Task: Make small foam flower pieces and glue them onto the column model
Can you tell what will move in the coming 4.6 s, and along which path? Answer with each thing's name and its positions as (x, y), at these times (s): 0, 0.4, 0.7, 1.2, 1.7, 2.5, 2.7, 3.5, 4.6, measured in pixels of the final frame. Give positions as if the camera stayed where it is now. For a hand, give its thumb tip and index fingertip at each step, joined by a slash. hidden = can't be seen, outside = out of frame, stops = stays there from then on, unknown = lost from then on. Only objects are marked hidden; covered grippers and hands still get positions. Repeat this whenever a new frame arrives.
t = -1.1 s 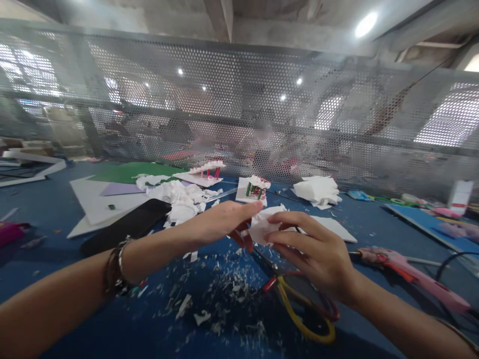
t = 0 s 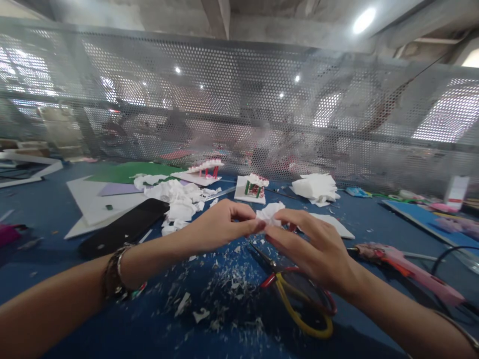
thin white foam piece: (269, 214) (268, 219) (269, 218) (265, 216) (265, 217) (257, 237) (259, 256) (286, 263) (284, 254)
left hand: (266, 225)/(252, 242) (265, 219)/(258, 241) (271, 224)/(263, 245) (272, 226)/(265, 243) (277, 229)/(272, 247) (270, 219)/(262, 246) (274, 242)/(270, 216) (267, 226)/(265, 236) (268, 230)/(266, 240)
right hand: (277, 235)/(266, 233) (274, 237)/(268, 233) (277, 238)/(271, 242) (274, 233)/(273, 234) (281, 229)/(284, 236) (282, 229)/(277, 231) (275, 228)/(273, 234) (271, 235)/(265, 235) (272, 233)/(274, 236)

